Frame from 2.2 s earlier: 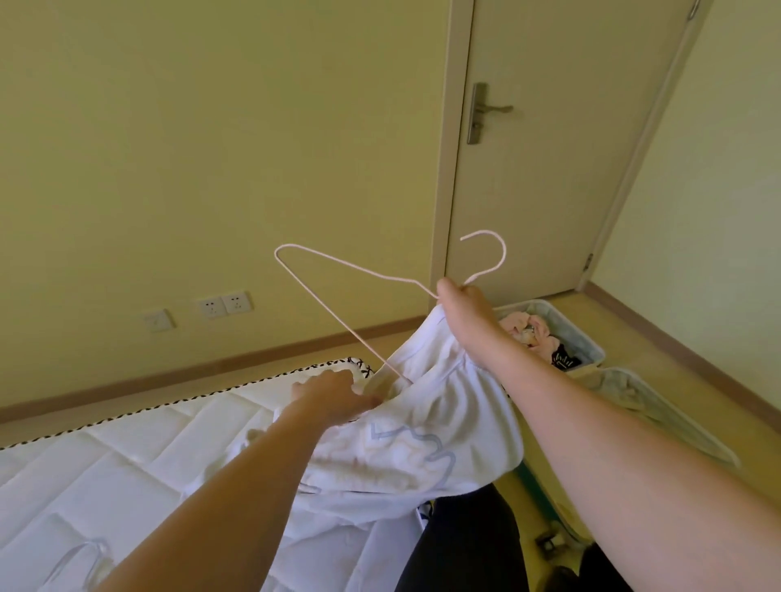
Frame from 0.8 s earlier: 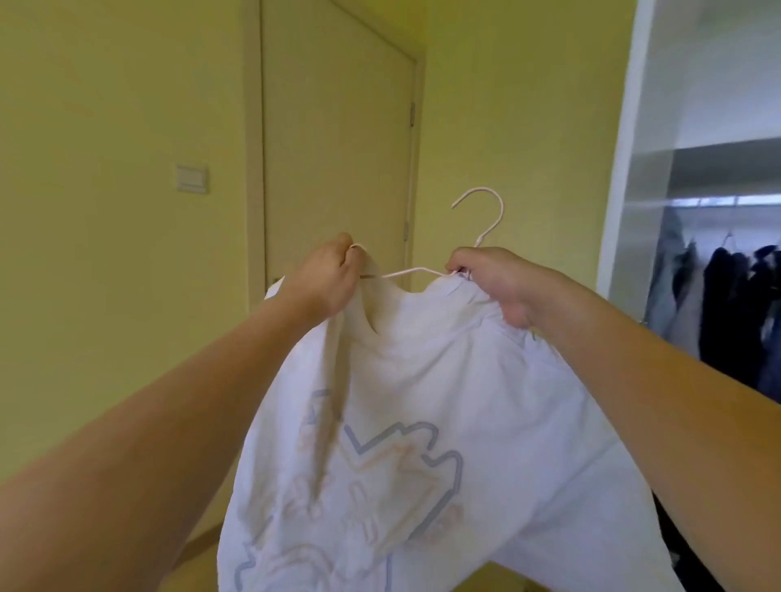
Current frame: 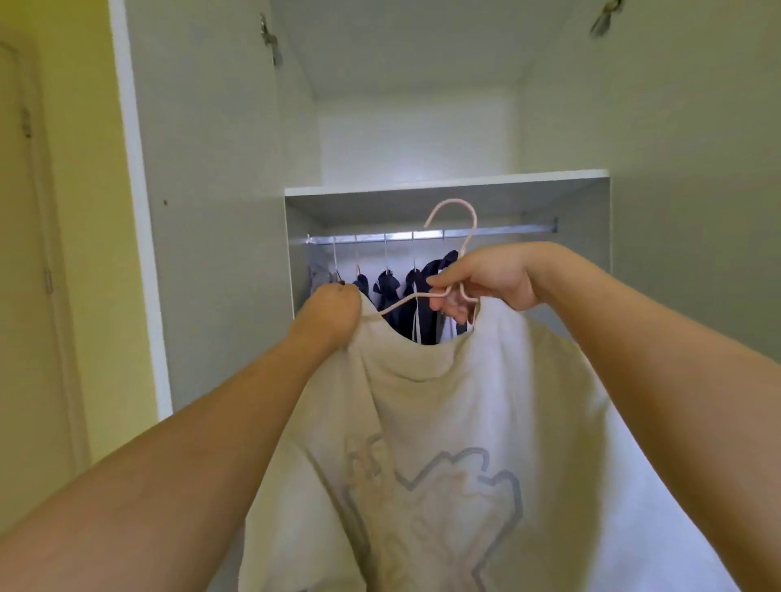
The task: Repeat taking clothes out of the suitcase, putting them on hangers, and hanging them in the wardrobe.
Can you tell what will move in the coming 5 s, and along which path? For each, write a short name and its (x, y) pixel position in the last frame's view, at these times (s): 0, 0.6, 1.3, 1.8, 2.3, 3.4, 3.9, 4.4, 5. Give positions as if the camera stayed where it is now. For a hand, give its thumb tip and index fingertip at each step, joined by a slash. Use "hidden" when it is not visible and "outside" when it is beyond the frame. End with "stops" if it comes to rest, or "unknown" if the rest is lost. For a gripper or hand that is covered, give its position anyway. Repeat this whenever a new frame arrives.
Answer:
white printed T-shirt: (445, 470) (456, 353) (538, 312) (511, 302) (508, 308) (495, 298) (477, 281) hidden hidden
pink wire hanger: (442, 294) (468, 293) (566, 225) (532, 239) (503, 255) (472, 247) (472, 247) hidden hidden
left hand: (344, 298)/(344, 305) (399, 302)/(400, 316) (492, 256)/(510, 246) (534, 274)/(527, 295) (507, 302)/(503, 312) (476, 260)/(477, 264) (361, 277)/(352, 277) (253, 416)/(230, 424) outside
right hand: (432, 285)/(439, 310) (459, 288)/(466, 287) (563, 236)/(563, 222) (528, 245)/(529, 240) (496, 253)/(495, 252) (493, 259)/(494, 250) (390, 275)/(386, 262) (298, 402)/(272, 389) outside

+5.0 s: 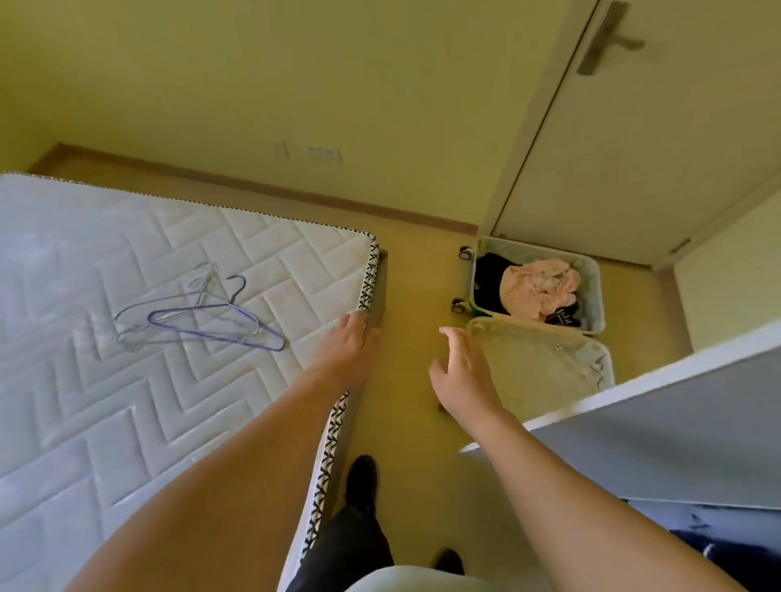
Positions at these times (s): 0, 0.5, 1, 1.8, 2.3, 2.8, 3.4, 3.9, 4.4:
pink T-shirt: (538, 289) (538, 289) (538, 289) (538, 289) (537, 287) (527, 251) (387, 217) (296, 295) (290, 279)
left hand: (374, 327)/(368, 321) (443, 224)/(439, 221) (520, 189)/(520, 188) (524, 298)/(520, 300) (522, 298)/(520, 299) (533, 230)/(534, 238) (363, 194)/(364, 201) (235, 283)/(233, 285) (214, 295)/(200, 287)
right hand: (438, 357)/(440, 326) (474, 257)/(484, 240) (546, 217)/(559, 212) (537, 312)/(545, 310) (528, 326)/(537, 322) (541, 284)/(526, 289) (414, 189)/(403, 186) (293, 237)/(304, 236) (275, 304)/(297, 299)

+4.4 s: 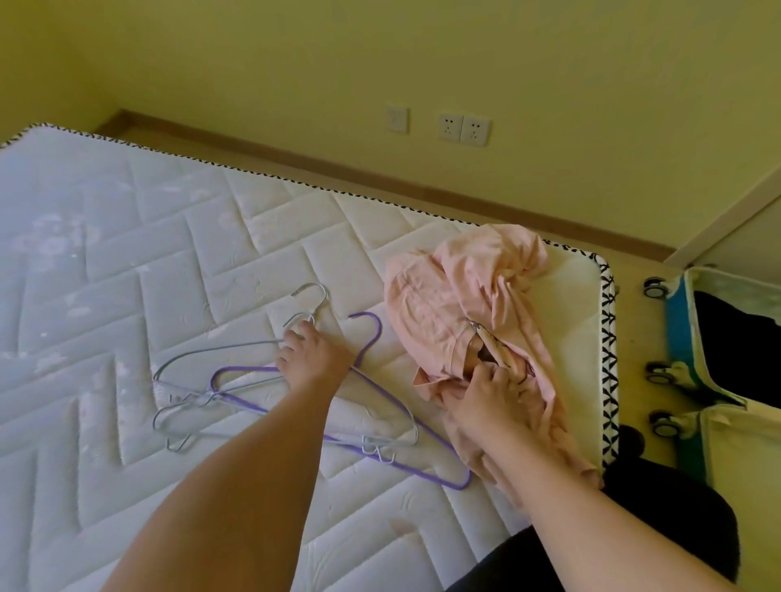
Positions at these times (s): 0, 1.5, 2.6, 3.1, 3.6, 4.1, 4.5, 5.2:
pink T-shirt: (476, 336) (498, 340) (543, 356) (549, 345) (552, 347) (552, 335) (663, 322) hidden
white notched wire hanger: (283, 385) (443, 279) (534, 272) (602, 249) (616, 288) (607, 315) outside hidden
left hand: (329, 352)/(304, 332) (502, 243)/(496, 259) (619, 224)/(601, 246) (537, 305)/(519, 297) (492, 295)/(487, 296) (488, 216)/(495, 218) (736, 118)/(708, 157) unknown
right hand: (448, 385)/(484, 374) (501, 418)/(513, 411) (615, 303)/(603, 313) (653, 265)/(629, 288) (658, 264)/(672, 323) (645, 315)/(632, 312) outside unknown

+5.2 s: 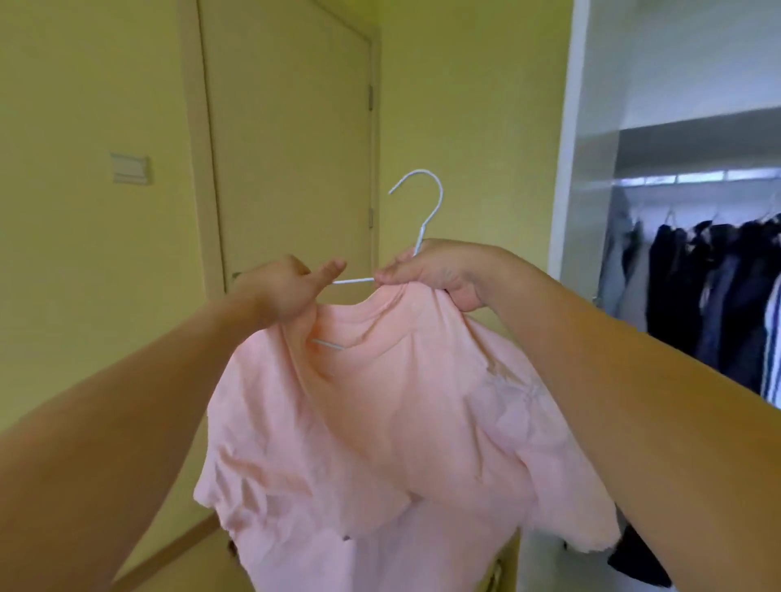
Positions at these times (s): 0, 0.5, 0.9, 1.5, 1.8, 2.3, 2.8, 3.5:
pink T-shirt: (390, 439) (750, 446) outside outside outside outside outside outside
white notched wire hanger: (390, 281) (741, 204) outside outside outside outside outside outside
left hand: (345, 260)/(303, 302) (652, 220)/(653, 249) outside outside (773, 237)/outside outside outside outside
right hand: (376, 281)/(384, 288) (730, 207)/(746, 209) outside outside outside outside outside outside

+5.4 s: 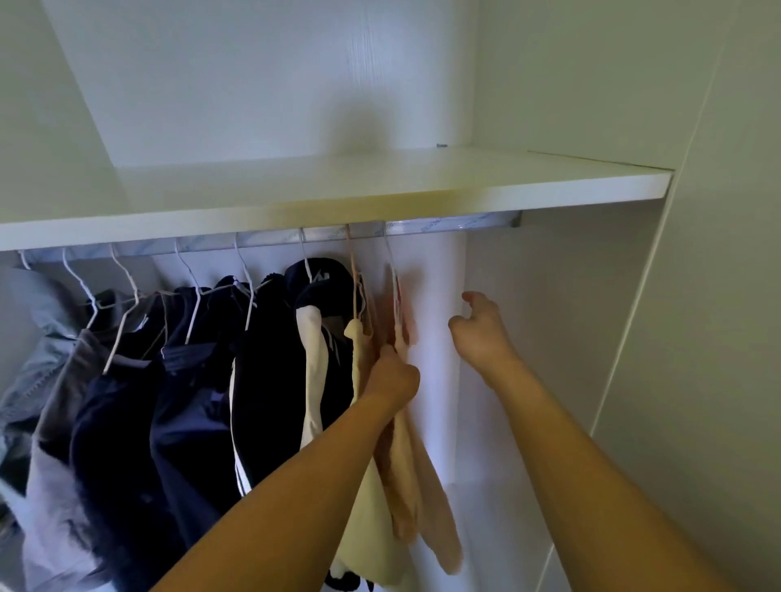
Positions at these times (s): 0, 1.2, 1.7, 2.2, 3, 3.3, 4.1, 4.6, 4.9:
left hand: (403, 367)/(395, 354) outside unknown
right hand: (460, 320)/(465, 291) outside unknown

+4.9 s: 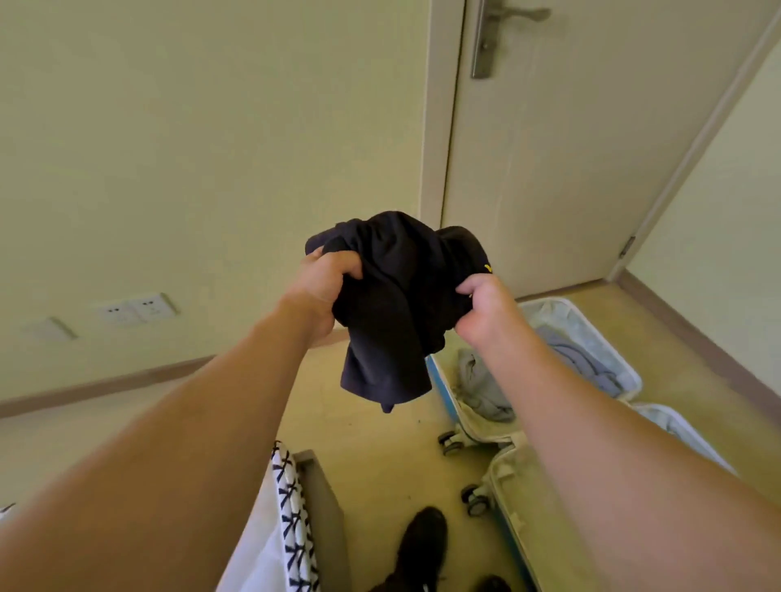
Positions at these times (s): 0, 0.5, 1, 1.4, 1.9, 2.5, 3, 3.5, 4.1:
black shorts with yellow print: (397, 299) (2, 508) outside outside outside outside outside outside outside
left hand: (361, 277)/(366, 263) outside outside outside outside outside outside outside outside
right hand: (456, 290)/(452, 277) (171, 432)/(137, 424) outside outside outside/(60, 580) (109, 517)/(141, 494) (107, 486)/(76, 488) (84, 489)/(36, 481) outside

